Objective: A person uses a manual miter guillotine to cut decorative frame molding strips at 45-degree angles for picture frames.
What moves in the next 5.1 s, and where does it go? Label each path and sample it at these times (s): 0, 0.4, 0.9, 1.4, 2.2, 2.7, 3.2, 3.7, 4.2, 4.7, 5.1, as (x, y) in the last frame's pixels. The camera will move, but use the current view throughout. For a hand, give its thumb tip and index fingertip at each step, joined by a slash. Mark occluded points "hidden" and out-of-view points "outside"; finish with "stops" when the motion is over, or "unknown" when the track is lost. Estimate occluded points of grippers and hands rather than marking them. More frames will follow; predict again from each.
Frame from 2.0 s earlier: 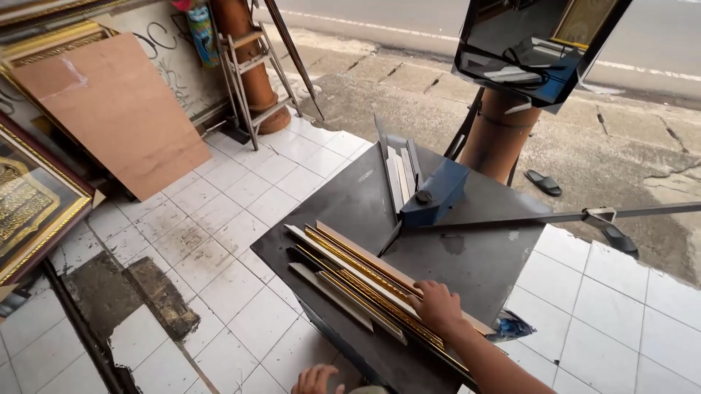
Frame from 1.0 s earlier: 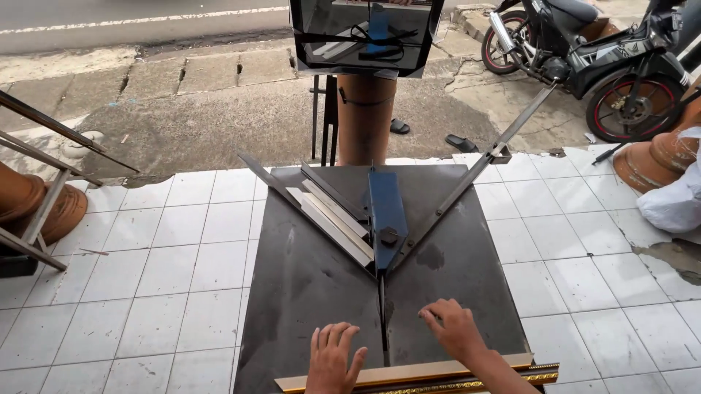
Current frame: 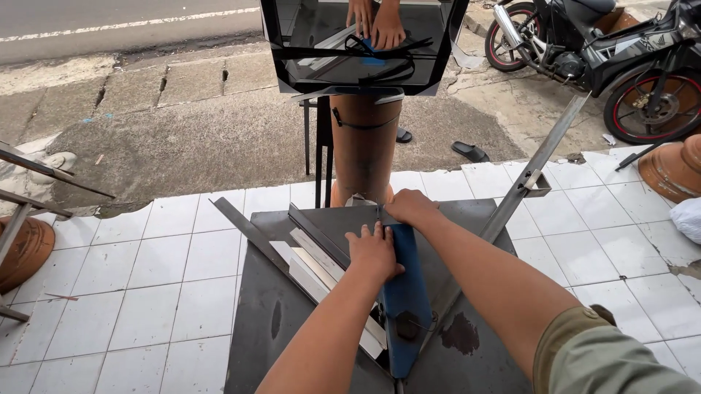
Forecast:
black T-handle metal pin: (381, 209) (391, 193) (403, 174) (448, 266) (462, 319) stops
dark sliding miter cutter table with blue guard: (394, 350) (394, 350) (394, 350) (397, 349) outside stops
left hand: (404, 267)/(390, 229) (404, 275)/(389, 226) (414, 268)/(393, 225) (423, 268)/(392, 228) outside outside outside outside outside outside outside
right hand: (390, 202)/(396, 207) (379, 208)/(389, 208) (407, 175)/(414, 181) (463, 263)/(469, 266) outside outside outside outside outside outside outside

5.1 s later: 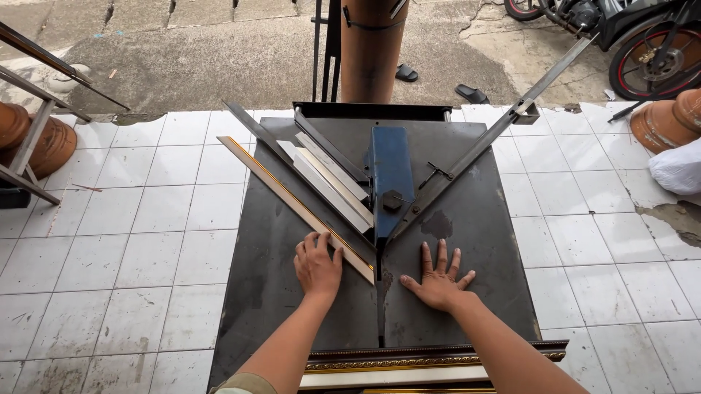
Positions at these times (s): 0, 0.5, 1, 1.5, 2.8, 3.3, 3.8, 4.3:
beige molding strip with gold edge: (297, 209) (305, 196) (307, 198) (307, 199) (307, 199) (306, 199) (308, 194) (308, 176)
dark sliding miter cutter table with blue guard: (379, 245) (380, 244) (379, 245) (380, 245) (380, 245) (380, 244) (381, 240) (379, 220)
left hand: (338, 252)/(324, 234) (351, 258)/(333, 225) (354, 258)/(335, 226) (353, 262)/(343, 229) (345, 266)/(343, 229) (345, 265)/(343, 229) (347, 262)/(345, 224) (358, 233)/(345, 205)

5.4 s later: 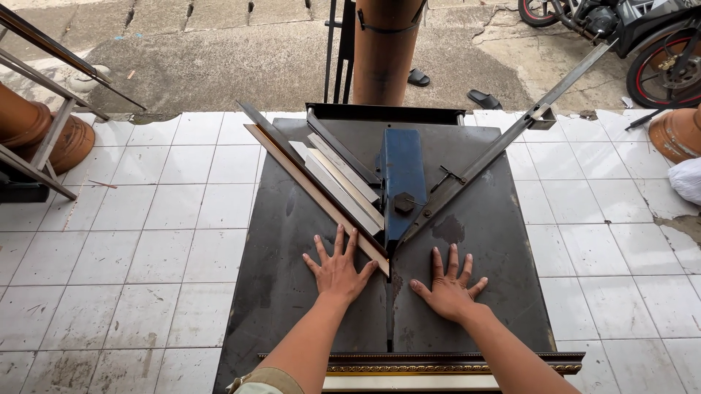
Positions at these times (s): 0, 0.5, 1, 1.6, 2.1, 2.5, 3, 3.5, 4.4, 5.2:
beige molding strip with gold edge: (319, 198) hidden hidden (318, 186) (320, 178) (319, 194) (317, 199) (317, 198) (321, 176) (317, 196)
dark sliding miter cutter table with blue guard: (391, 247) (390, 247) (390, 247) (389, 231) (391, 225) (391, 242) (390, 247) (390, 245) (390, 222) (390, 244)

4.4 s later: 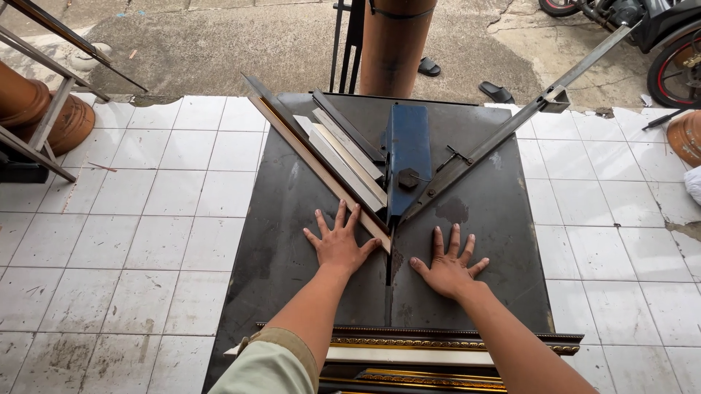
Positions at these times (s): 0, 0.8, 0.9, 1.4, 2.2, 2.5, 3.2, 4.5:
beige molding strip with gold edge: (321, 173) (317, 193) (317, 194) (316, 197) (324, 162) (321, 175) (286, 243) (381, 298)
dark sliding miter cutter table with blue guard: (392, 223) (391, 246) (391, 246) (390, 248) (393, 210) (393, 226) (389, 250) (389, 250)
left hand: (376, 241)/(358, 205) (376, 263)/(356, 226) unknown
right hand: (413, 259)/(437, 231) (413, 282)/(438, 252) (413, 284)/(438, 254) (413, 285)/(438, 254) (413, 246)/(437, 219) (413, 261)/(438, 232) (420, 291)/(435, 265) (531, 252)/(521, 249)

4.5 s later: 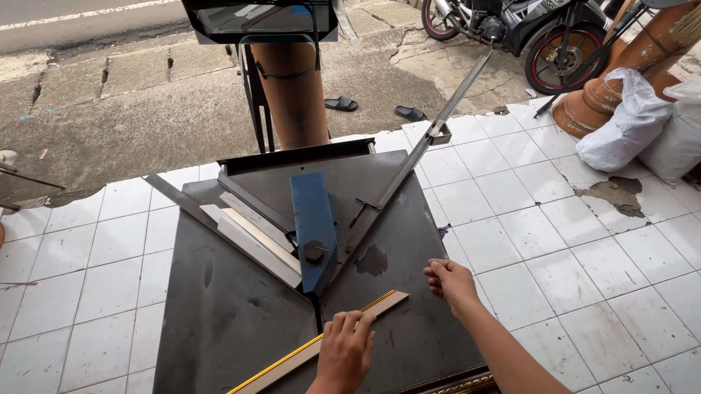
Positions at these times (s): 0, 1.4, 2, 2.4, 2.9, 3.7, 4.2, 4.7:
beige molding strip with gold edge: (312, 349) hidden (357, 320) (308, 352) (346, 295) (363, 253) (374, 236) (374, 236)
left hand: (369, 332)/(371, 315) (439, 201)/(420, 174) (378, 295)/(380, 291) (294, 377)/(283, 365) (259, 336)/(252, 327) (274, 331)/(257, 301) (277, 330)/(259, 300) unknown
right hand: (436, 264)/(430, 262) (423, 141)/(426, 136) (405, 221)/(407, 240) (347, 344)/(348, 352) (337, 306)/(359, 281) (347, 293)/(362, 268) (345, 274)/(364, 253) (339, 295)/(355, 267)

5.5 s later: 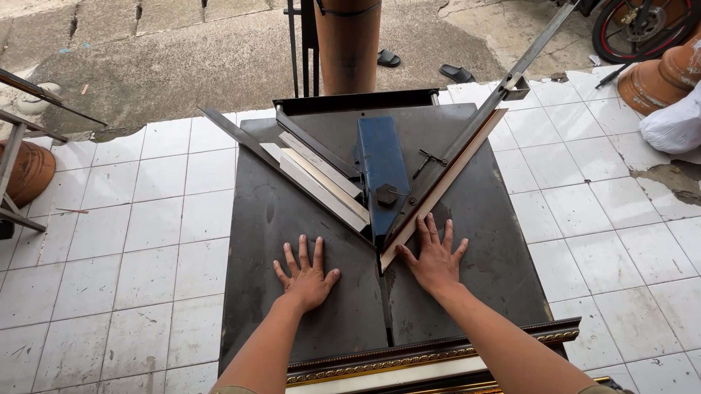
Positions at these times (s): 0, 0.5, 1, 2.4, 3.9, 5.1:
beige molding strip with gold edge: (444, 189) (436, 159) (439, 177) (437, 164) (439, 175) (447, 209)
dark sliding miter cutter table with blue guard: (379, 242) (375, 210) (376, 231) (376, 214) (376, 227) (379, 242)
left hand: (336, 269)/(318, 239) (334, 239)/(317, 213) (336, 255)/(318, 227) (336, 241)/(318, 216) (337, 253)/(318, 226) (369, 308)/(357, 283)
right hand: (399, 245)/(417, 217) (394, 215)/(412, 191) (396, 233)/(415, 207) (395, 218)/(413, 194) (395, 229)/(415, 204) (411, 273)/(405, 252)

